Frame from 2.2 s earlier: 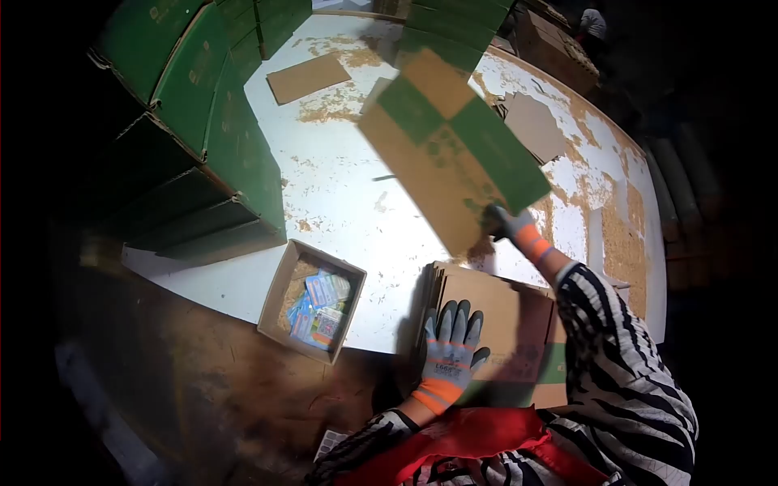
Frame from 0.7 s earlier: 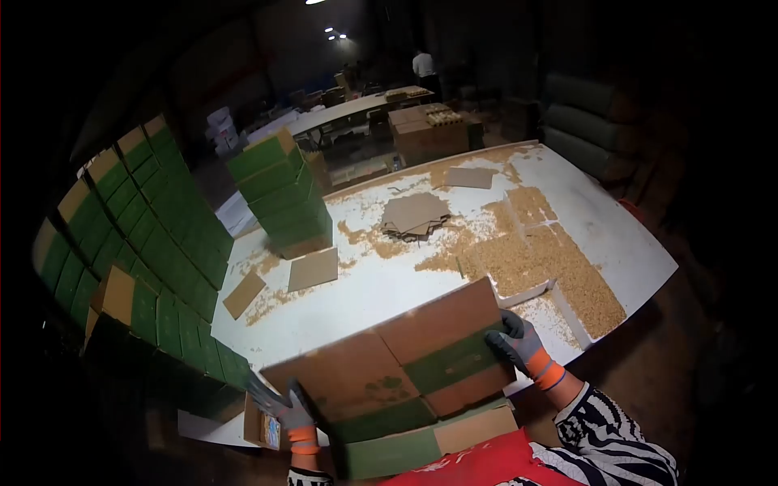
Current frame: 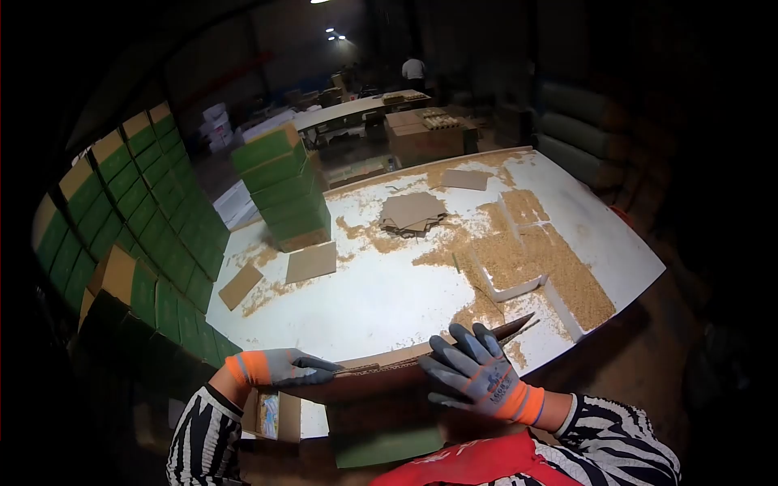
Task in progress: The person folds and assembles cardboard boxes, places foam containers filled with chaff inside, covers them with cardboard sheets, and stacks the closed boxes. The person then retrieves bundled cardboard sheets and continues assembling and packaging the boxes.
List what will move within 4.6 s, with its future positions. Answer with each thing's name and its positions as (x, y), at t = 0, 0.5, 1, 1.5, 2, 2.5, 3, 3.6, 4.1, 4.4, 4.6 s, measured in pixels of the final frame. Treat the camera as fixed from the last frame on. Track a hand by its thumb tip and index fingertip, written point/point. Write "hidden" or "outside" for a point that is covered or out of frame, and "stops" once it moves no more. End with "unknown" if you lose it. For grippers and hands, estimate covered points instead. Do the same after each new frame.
green and brown cardboard box: (407, 383) (401, 385) (393, 394) (422, 380) (394, 382) (396, 377) (390, 378) (399, 376) (383, 363) (385, 359) (380, 353)
white foam tray of chaff: (577, 294) (577, 294) (577, 294) (577, 294) (577, 294) (578, 290) (468, 298) (392, 367) stops
left hand: (323, 373)/(332, 367) (317, 379)/(297, 368) (367, 400)/(337, 375) (349, 390)/(311, 363) (318, 367)/(316, 359) (322, 357)/(323, 356) (328, 360)/(326, 346) (327, 352)/(327, 344) (310, 350)/(307, 338) (318, 342)/(311, 341) (319, 338)/(309, 342)
right hand: (435, 394)/(424, 355) (513, 421)/(520, 410) (417, 395)/(400, 359) (480, 311)/(459, 328) (546, 340)/(561, 316) (590, 307)/(607, 308) (541, 307)/(534, 286) (419, 356)/(426, 324) (428, 247)/(428, 239) (403, 237)/(404, 211) (400, 231)/(402, 208)

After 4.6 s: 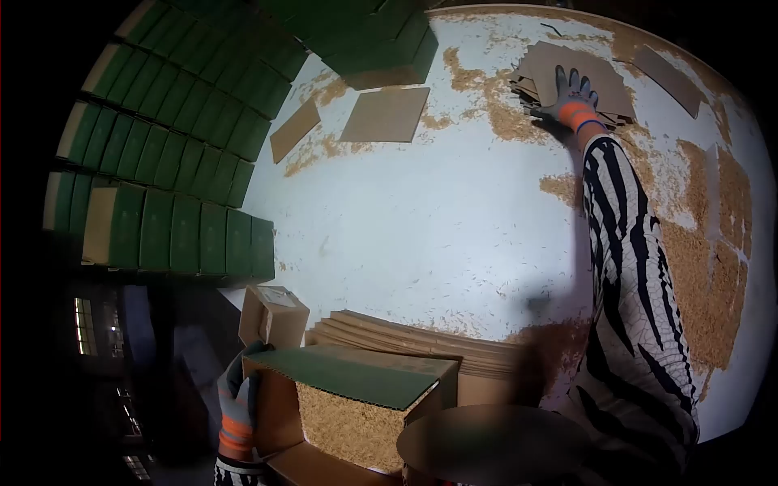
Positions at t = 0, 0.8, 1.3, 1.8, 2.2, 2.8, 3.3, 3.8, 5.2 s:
green and brown cardboard box: (346, 411) (339, 430) (339, 430) (339, 430) (339, 430) (329, 439) (368, 415) (164, 219) (90, 201)
brown cardboard sheet: (574, 83) (597, 199) (642, 368) (608, 377) (288, 450) (347, 413) (357, 423) hidden hidden
small colorful printed card: hidden hidden hidden (261, 326) (271, 474) hidden hidden hidden hidden
left hand: (251, 374)/(256, 347) (216, 363)/(226, 354) (270, 307)/(267, 304) (246, 320)/(249, 316) (255, 457)/(250, 451) (237, 430)/(244, 408) (314, 422)/(318, 383) (127, 303)/(125, 288) (247, 360)/(243, 335)
right hand: (542, 113)/(558, 72) (634, 294)/(633, 266) outside/(620, 470) outside/(593, 481) outside (366, 482)/(348, 455) (385, 451)/(428, 406) (216, 363)/(212, 305) (425, 419)/(487, 417)

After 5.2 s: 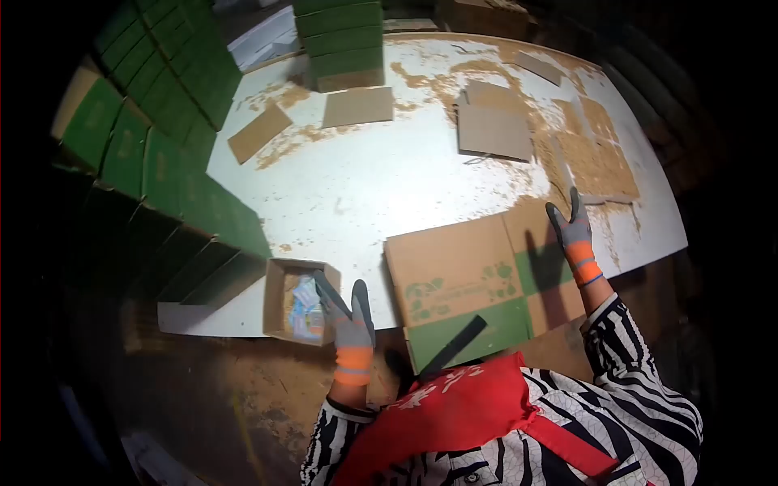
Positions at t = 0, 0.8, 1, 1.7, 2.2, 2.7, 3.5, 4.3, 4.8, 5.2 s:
green and brown cardboard box: (480, 286) (601, 269) (574, 270) (532, 284) (531, 310) (497, 254) (452, 297) (475, 278) (490, 292) (501, 296)
white foam tray of chaff: (583, 170) (583, 170) (583, 170) (583, 170) (583, 170) (583, 170) (590, 204) (623, 213) (520, 270) (502, 272)
left hand: (352, 287)/(321, 275) (500, 308)/(494, 287) (495, 295)/(479, 284) (514, 253)/(512, 265) (471, 291)/(421, 270) (346, 268)/(382, 247) (418, 262)/(408, 252) (426, 251)/(404, 231) (418, 249)/(436, 236) (469, 278)/(468, 239)
right hand: (539, 211)/(560, 194) (638, 217)/(664, 180) (597, 274)/(615, 221) (581, 313)/(571, 285) (593, 317)/(580, 290) (609, 319)/(610, 282) (607, 227)/(611, 223) (666, 260)/(663, 241) (612, 299)/(616, 231) (588, 294)/(587, 228)

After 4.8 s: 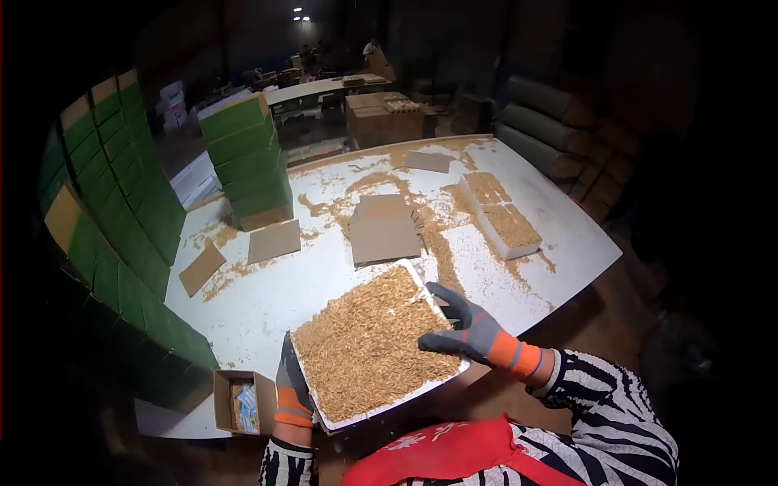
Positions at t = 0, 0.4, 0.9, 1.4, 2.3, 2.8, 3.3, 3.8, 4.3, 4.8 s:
green and brown cardboard box: (377, 371) (367, 369) (364, 355) (366, 358) (373, 357) (373, 357) (373, 357) (370, 355) (377, 356) (272, 188)
white foam tray of chaff: (374, 344) (369, 350) (379, 360) (375, 361) (375, 361) (375, 361) (375, 361) hidden hidden hidden
brown cardboard sheet: (385, 238) (385, 238) (385, 238) (385, 238) (394, 257) (426, 231) (321, 270) (357, 355) (382, 349) hidden
small colorful printed card: hidden hidden hidden hidden hidden (242, 391) (341, 351) hidden hidden hidden
left hand: (291, 342)/(308, 333) (312, 352)/(297, 324) (402, 381)/(402, 353) (354, 356)/(350, 326) (239, 384)/(233, 386) (236, 394)/(235, 398) (312, 387)/(313, 355) (309, 385)/(301, 361) (357, 374)/(334, 358) unknown
right hand: (424, 341)/(432, 286) (407, 345)/(412, 293) (413, 310)/(400, 300) (388, 184)/(391, 163) (424, 270)/(417, 256) (472, 256)/(471, 253) (414, 294)/(388, 275) (418, 321)/(396, 310) (418, 340)/(414, 325) (345, 224)/(318, 219)

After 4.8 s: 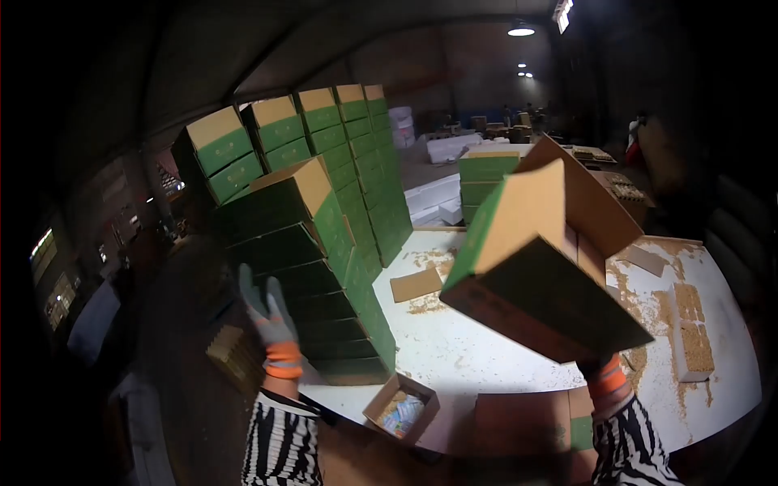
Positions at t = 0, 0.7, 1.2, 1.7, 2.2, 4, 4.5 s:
green and brown cardboard box: (547, 255) (251, 158) (306, 169) stops
green and brown cardboard box: (535, 428) (535, 428) (535, 428) (536, 442) (568, 420) (549, 453) (469, 445)
left hand: (267, 288)/(245, 271) (222, 237)/(224, 228) (314, 315)/(293, 293) (485, 432)/(466, 421) (532, 416)/(537, 407) (544, 420)/(535, 404) (497, 394)/(492, 381)
right hand: (603, 309)/(581, 297) (301, 151)/(310, 181) (435, 354)/(443, 332) (615, 421)/(634, 417) (673, 398)/(699, 358) (638, 400)/(625, 399) (657, 407)/(658, 388)

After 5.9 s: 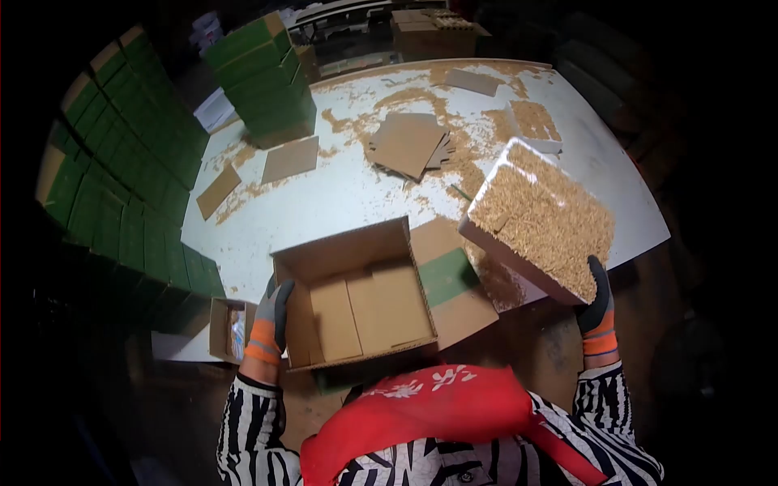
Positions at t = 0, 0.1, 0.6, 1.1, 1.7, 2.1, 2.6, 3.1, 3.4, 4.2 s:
green and brown cardboard box: (355, 298) (353, 295) (364, 308) (348, 304) (358, 288) (358, 280) stops
white foam tray of chaff: (541, 221) (504, 213) (341, 300) (335, 290) (358, 284) (358, 284) (358, 284) (358, 284) hidden hidden
brown cardboard sheet: (408, 145) (408, 145) (408, 145) (408, 145) (403, 139) (414, 147) (435, 137) (419, 146) (343, 273) (219, 349)
small colorful printed card: hidden hidden hidden hidden hidden hidden (232, 323) (314, 274) hidden hidden
left hand: (287, 282)/(293, 277) (283, 280)/(293, 271) (269, 286)/(286, 282) (266, 282)/(281, 281) (275, 290)/(273, 280) (220, 330)/(216, 330) (223, 326)/(223, 331) (292, 302)/(284, 262) (281, 297)/(246, 274) (224, 390)/(223, 378)
right hand: (592, 271)/(585, 252) (575, 275)/(569, 249) (378, 308)/(403, 250) (357, 280)/(385, 241) (398, 163)/(406, 137) (420, 185)/(424, 157) (450, 148)/(450, 144) (478, 147)/(494, 120) (401, 267)/(393, 235) (246, 391)/(231, 381)

